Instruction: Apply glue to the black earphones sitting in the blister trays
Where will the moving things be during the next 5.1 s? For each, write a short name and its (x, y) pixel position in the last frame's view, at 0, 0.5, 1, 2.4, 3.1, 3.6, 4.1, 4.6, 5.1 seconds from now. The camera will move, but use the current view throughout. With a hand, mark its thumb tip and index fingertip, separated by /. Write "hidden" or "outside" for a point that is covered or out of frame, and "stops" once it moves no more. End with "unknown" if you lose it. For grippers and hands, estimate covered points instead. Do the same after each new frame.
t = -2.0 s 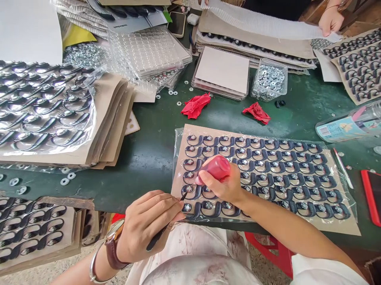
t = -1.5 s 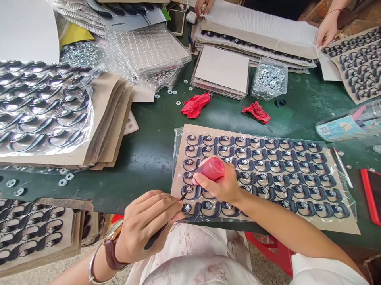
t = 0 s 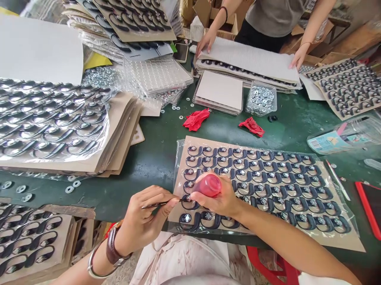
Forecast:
red glue bottle: (207, 186) (215, 176) (211, 204) (213, 205) (211, 201) (211, 203) (210, 206) (240, 196) (250, 193)
black tweezers: (158, 204) (163, 226) (168, 276) (169, 274) (167, 270) (164, 263) (158, 249) (160, 251) (182, 279)
left hand: (173, 201)/(178, 206) (178, 214)/(184, 217) (182, 268)/(186, 253) (182, 263)/(186, 250) (180, 258)/(186, 249) (176, 250)/(186, 248) (172, 237)/(180, 239) (174, 238)/(181, 240) (195, 269)/(205, 259)
right hand: (191, 197)/(197, 189) (213, 190)/(209, 187) (195, 213)/(199, 204) (195, 212)/(200, 206) (195, 207)/(200, 209) unknown

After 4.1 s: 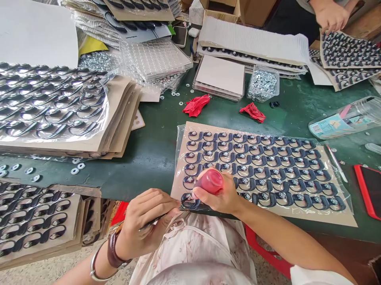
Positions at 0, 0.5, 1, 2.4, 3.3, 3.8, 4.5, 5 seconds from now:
red glue bottle: (210, 182) (238, 168) (248, 169) (211, 175) (229, 157) (264, 140) (241, 110) (238, 173)
black tweezers: (160, 219) (162, 220) (183, 241) (168, 236) (185, 235) (184, 177) (195, 231) (202, 226)
left hand: (173, 209)/(180, 210) (175, 210)/(182, 211) (195, 233)/(204, 226) (180, 225)/(187, 218) (197, 227)/(203, 216) (184, 162)/(189, 180) (204, 225)/(210, 211) (210, 219)/(212, 209)
right hand: (193, 189)/(199, 187) (226, 175)/(221, 169) (239, 171)/(235, 169) (196, 185)/(200, 179) (215, 161)/(214, 163) (262, 133)/(247, 149) (237, 103)/(223, 117) (225, 177)/(225, 179)

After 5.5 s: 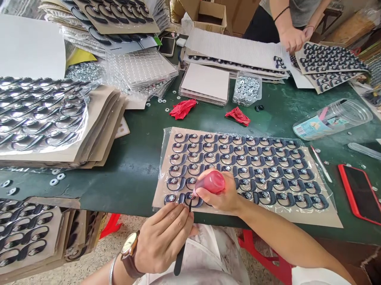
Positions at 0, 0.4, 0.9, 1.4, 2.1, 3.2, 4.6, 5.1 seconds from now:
red glue bottle: (211, 183) (212, 181) (215, 182) (215, 179) (216, 178) (234, 168) (209, 162) (210, 159)
black tweezers: (184, 237) (184, 237) (183, 236) (181, 234) (178, 230) (168, 215) (186, 210) (185, 209)
left hand: (192, 229)/(194, 217) (192, 228)/(194, 217) (192, 226)/(194, 217) (191, 225)/(193, 216) (189, 221)/(193, 214) (181, 205)/(189, 207) (194, 203)/(196, 195) (194, 202)/(195, 195)
right hand: (196, 191)/(200, 185) (198, 186)/(202, 184) (200, 187)/(204, 183) (201, 182)/(207, 185) (204, 180)/(207, 188) (229, 172)/(222, 173) (195, 168)/(201, 165) (196, 163)/(203, 166)

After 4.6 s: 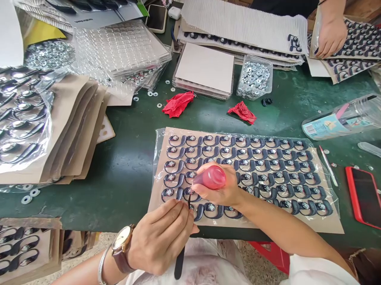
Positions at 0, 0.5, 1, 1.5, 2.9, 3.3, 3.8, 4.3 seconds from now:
red glue bottle: (210, 178) (211, 173) (214, 172) (214, 172) (255, 149) (215, 155) (210, 160) (212, 162)
black tweezers: (184, 236) (182, 236) (172, 223) (162, 210) (175, 225) (179, 208) (183, 208) (182, 208)
left hand: (193, 226)/(195, 216) (192, 225)/(194, 216) (186, 214)/(191, 209) (178, 201)/(186, 202) (189, 218)/(194, 213) (192, 203)/(193, 196) stops
right hand: (193, 186)/(201, 181) (194, 179)/(203, 181) (199, 176)/(205, 184) (198, 177)/(205, 185) (249, 144)/(240, 149) (200, 161)/(203, 160) (195, 165)/(200, 163) (194, 169)/(201, 164)

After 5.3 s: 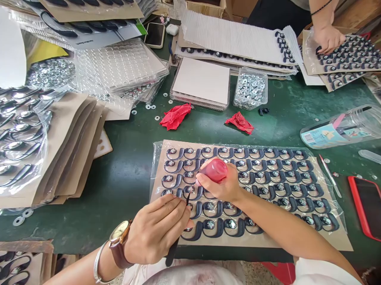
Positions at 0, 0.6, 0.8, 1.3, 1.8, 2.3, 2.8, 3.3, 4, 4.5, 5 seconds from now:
red glue bottle: (213, 171) (213, 170) (215, 170) (210, 175) (220, 154) (220, 148) (210, 160) (210, 159) (213, 159) (212, 155) (212, 155)
black tweezers: (179, 230) (178, 227) (176, 224) (165, 198) (170, 214) (170, 214) (180, 208) (181, 207) (180, 206) (180, 206) (177, 202)
left hand: (191, 222)/(192, 213) (190, 220)/(193, 212) (188, 217)/(192, 211) (179, 194)/(185, 196) (181, 208)/(191, 207) (183, 204)/(189, 197) (189, 205)/(192, 195) (190, 203)/(192, 194) (190, 201)/(192, 193) (190, 200)/(191, 192) (188, 195)/(192, 190)
right hand: (197, 175)/(202, 175) (198, 174)/(202, 182) (199, 174)/(203, 182) (194, 182)/(199, 180) (216, 157)/(212, 163) (210, 153)/(209, 154) (194, 168)/(200, 164) (194, 166)/(199, 163) (196, 165)/(202, 162) (196, 161)/(201, 159) (199, 159)/(202, 167)

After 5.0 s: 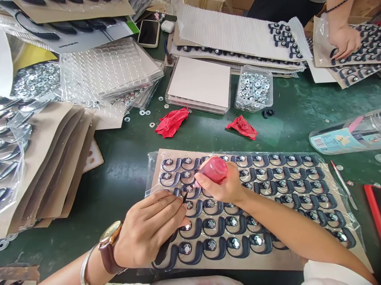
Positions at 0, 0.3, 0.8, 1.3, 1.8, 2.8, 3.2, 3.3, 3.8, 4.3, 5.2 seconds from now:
red glue bottle: (213, 170) (212, 172) (208, 176) (209, 155) (205, 161) (207, 155) stops
black tweezers: (171, 230) (168, 224) (158, 210) (170, 212) (177, 214) (177, 213) (176, 213) (177, 213) (176, 213) (176, 213) (167, 201)
left hand: (185, 220)/(189, 213) (181, 214)/(189, 208) (173, 202)/(182, 202) (182, 208)/(186, 199) (184, 210)/(189, 199) (185, 209)/(189, 198) (184, 208)/(189, 197) (185, 208)/(188, 198) (185, 208)/(188, 197) (184, 207)/(188, 197) (177, 196)/(186, 192)
right hand: (197, 176)/(201, 183) (195, 179)/(201, 183) (191, 189)/(198, 181) (194, 160)/(197, 161) (188, 169)/(193, 164) (192, 159)/(195, 159) (192, 158)/(196, 161) (192, 158)/(196, 160) (192, 158)/(196, 160) (191, 159)/(196, 160) (194, 157)/(199, 165)

